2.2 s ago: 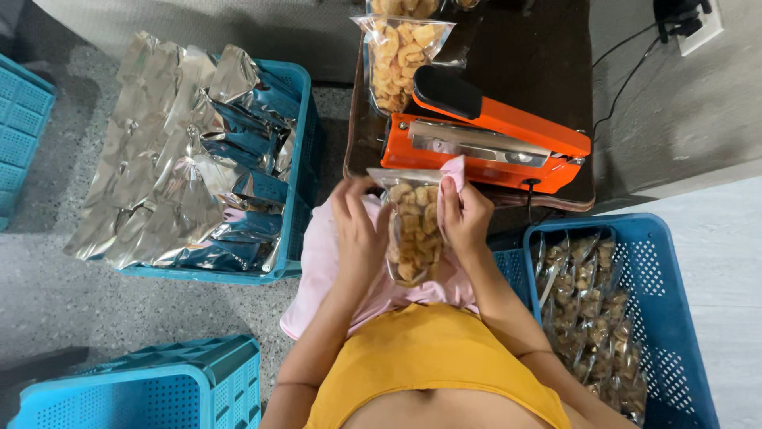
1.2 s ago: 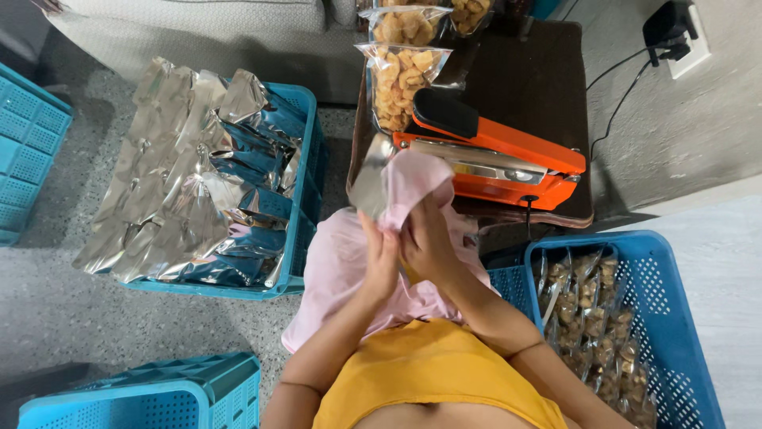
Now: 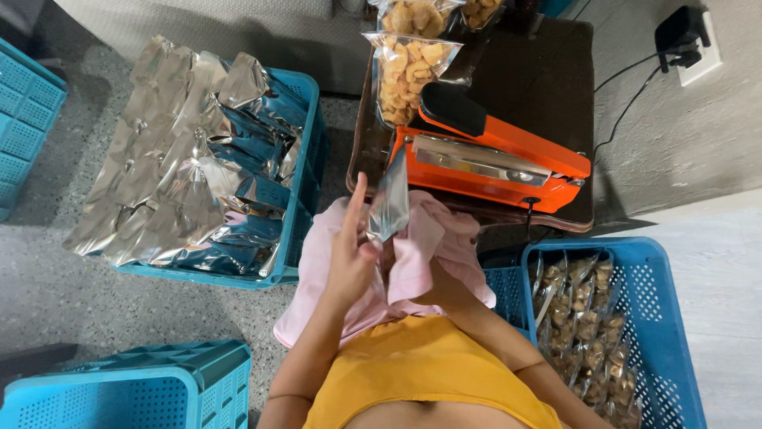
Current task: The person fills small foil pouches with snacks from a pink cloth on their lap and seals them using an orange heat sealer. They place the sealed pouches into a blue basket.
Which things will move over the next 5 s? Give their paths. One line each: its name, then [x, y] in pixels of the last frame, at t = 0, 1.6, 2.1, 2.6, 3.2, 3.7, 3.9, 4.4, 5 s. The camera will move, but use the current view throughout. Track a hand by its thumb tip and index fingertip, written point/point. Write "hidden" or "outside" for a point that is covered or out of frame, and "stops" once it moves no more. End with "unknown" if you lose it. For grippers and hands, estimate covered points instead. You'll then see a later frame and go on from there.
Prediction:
pink cloth: [393, 262] [393, 254] [393, 254] [393, 254] [397, 258] [387, 279] [390, 272] [389, 266] [368, 268]
clear-front foil snack pouch: [389, 209] [579, 17] outside outside [456, 51] stops
clear-front foil snack pouch: [408, 76] [408, 76] [408, 76] [408, 76] [380, 98] [409, 95] [416, 87] [395, 90] [395, 90]
left hand: [372, 247]/[366, 186] outside outside outside [370, 119]/[368, 106] [392, 82]/[393, 55] [394, 80]/[403, 57] [418, 263]/[413, 245] [419, 268]/[415, 258]
right hand: [384, 270]/[390, 232] [590, 34]/outside outside [504, 21]/outside [453, 251]/[451, 236] [449, 278]/[439, 258] [441, 279]/[443, 249] [450, 227]/[457, 221] [410, 270]/[407, 269]

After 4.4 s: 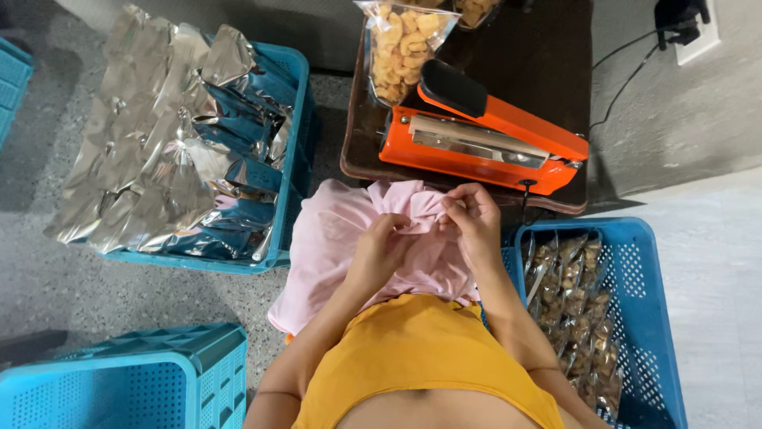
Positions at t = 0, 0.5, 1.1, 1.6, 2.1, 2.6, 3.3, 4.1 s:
pink cloth: [381, 244] [360, 246] [372, 253] [378, 255] [385, 249] [387, 258] [386, 240] [385, 240]
clear-front foil snack pouch: hidden hidden [186, 160] [262, 217] [306, 251] [351, 234] [356, 256] [354, 257]
left hand: [413, 242]/[408, 224] [415, 248]/[411, 237] [199, 167]/[179, 176] [300, 226]/[300, 232] [377, 209]/[376, 195] [359, 185]/[362, 180] [371, 198]/[371, 194] [369, 209]/[368, 196]
right hand: [446, 205]/[452, 199] [404, 250]/[401, 248] [387, 256]/[384, 248] [384, 258]/[382, 245] [380, 237]/[382, 218] [383, 226]/[386, 191] [364, 224]/[374, 213] [357, 221]/[367, 209]

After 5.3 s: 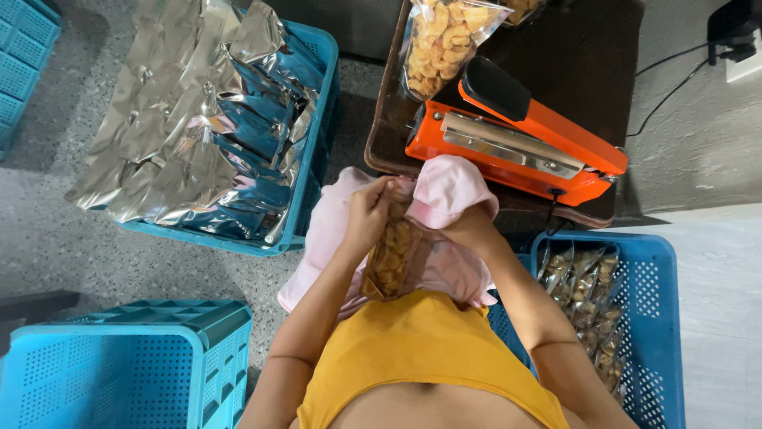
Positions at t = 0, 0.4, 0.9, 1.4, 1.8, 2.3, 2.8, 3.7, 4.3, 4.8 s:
pink cloth: [419, 226] [414, 226] [430, 240] [428, 230] [410, 221] [441, 233] [396, 225] [398, 228] [392, 246] [395, 228]
clear-front foil snack pouch: [391, 244] [389, 248] [397, 242] [405, 252] [408, 257] [419, 231] [403, 241] [365, 152] [396, 168] [380, 180]
left hand: [393, 183]/[398, 181] [391, 192]/[400, 186] [378, 196]/[379, 192] [390, 211]/[398, 204] [415, 213]/[415, 207] [406, 195]/[385, 175] [397, 232]/[390, 204] [369, 185]/[358, 162] [362, 167]/[344, 147] [365, 192]/[382, 170]
right hand: [416, 219]/[421, 181] [408, 219]/[410, 181] [449, 232]/[454, 192] [442, 240]/[443, 201] [426, 227]/[426, 194] [463, 198]/[462, 187] [402, 214]/[403, 205] [384, 222]/[384, 206] [426, 232]/[425, 214] [384, 223]/[383, 204]

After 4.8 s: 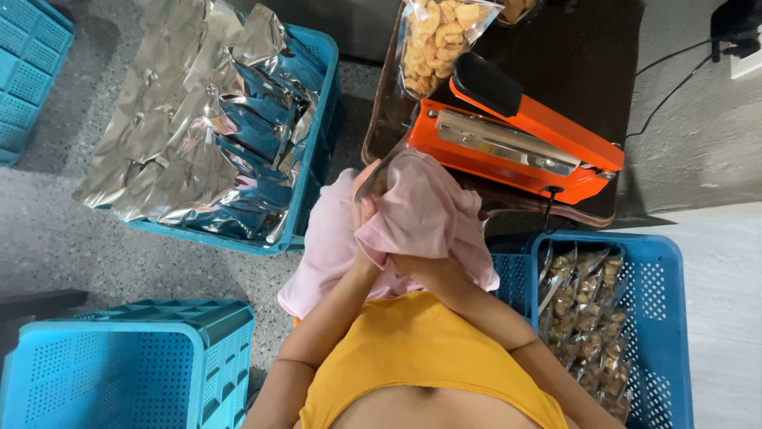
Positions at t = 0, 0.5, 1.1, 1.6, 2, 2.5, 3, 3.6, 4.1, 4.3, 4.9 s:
pink cloth: [395, 232] [411, 257] [397, 250] [397, 250] [397, 250] [397, 250] [382, 229] [388, 245] [370, 238] [374, 240] [389, 234]
clear-front foil snack pouch: [377, 182] [364, 182] [504, 147] outside outside [537, 6] stops
left hand: [361, 192]/[378, 171] [305, 161]/[346, 138] [486, 122]/[485, 93] unknown
right hand: [379, 223]/[379, 204] [444, 308]/[436, 293] [528, 166]/[551, 111] outside outside [632, 58]/[635, 51] [444, 252]/[451, 245] [451, 232]/[446, 232] [426, 238]/[423, 236] [475, 217]/[442, 240] [433, 211]/[430, 196]

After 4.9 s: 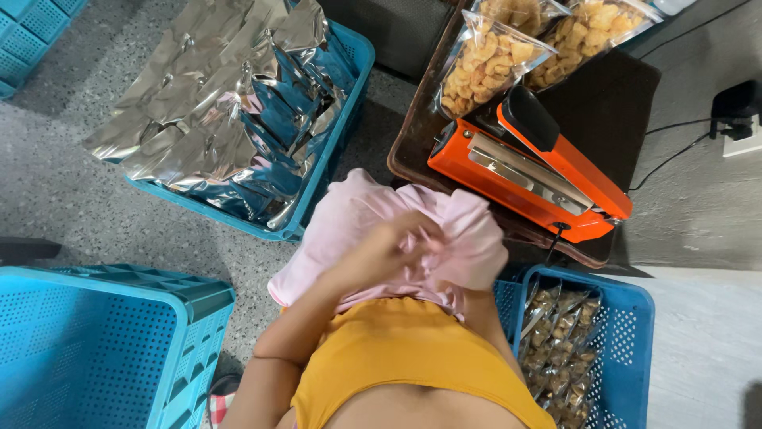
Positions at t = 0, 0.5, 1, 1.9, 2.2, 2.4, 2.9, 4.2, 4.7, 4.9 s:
pink cloth: [393, 238] [404, 243] [408, 247] [440, 242] [428, 239] [428, 235] [427, 240] [430, 234] [445, 245] [429, 235]
clear-front foil snack pouch: hidden [222, 143] [347, 202] [430, 244] [417, 252] [422, 255] [424, 260] [435, 259] [435, 253] [434, 260]
left hand: [421, 246]/[426, 231] [236, 152]/[214, 155] [391, 215]/[382, 213] [436, 200]/[432, 202] [442, 210]/[440, 201] [449, 215]/[447, 202] [437, 210]/[437, 217] [446, 219]/[450, 209] [431, 213]/[436, 210] [438, 222]/[449, 215]
right hand: [456, 222]/[455, 207] [458, 238]/[460, 217] [426, 242]/[425, 216] [465, 228]/[474, 214] [455, 225]/[462, 209] [456, 215]/[464, 197] [457, 227]/[464, 205] [461, 223]/[465, 189] [466, 232]/[475, 211] [450, 232]/[461, 206]

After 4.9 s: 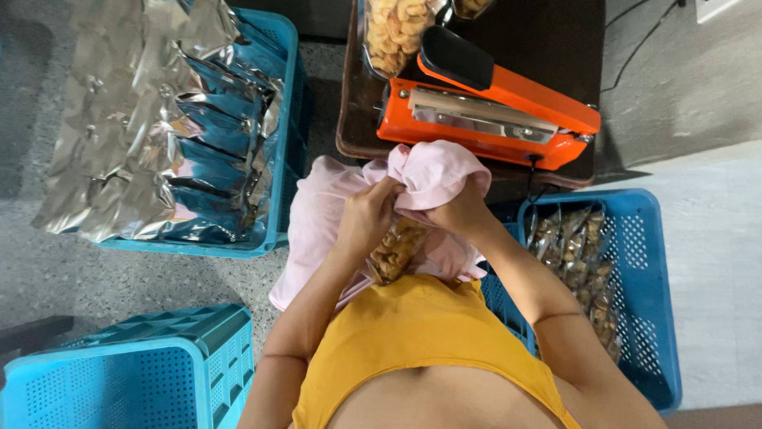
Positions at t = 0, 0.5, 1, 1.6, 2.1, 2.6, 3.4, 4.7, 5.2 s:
pink cloth: [405, 203] [433, 222] [407, 219] [388, 210] [374, 236] [374, 242] [386, 211] [397, 214] [397, 214]
clear-front foil snack pouch: [395, 238] [395, 216] [393, 160] [343, 144] [396, 188] [362, 151] [347, 152] outside outside
left hand: [389, 197]/[398, 187] [355, 168]/[360, 168] [397, 189]/[374, 153] [346, 187]/[332, 167] [298, 174]/[313, 133] [363, 177]/[346, 150] [338, 189]/[327, 169] outside outside
right hand: [404, 206]/[406, 176] [440, 198]/[439, 188] [423, 197]/[417, 187] [367, 201]/[367, 187] [388, 204]/[379, 195] [412, 216]/[402, 200] [350, 224]/[353, 205] outside outside

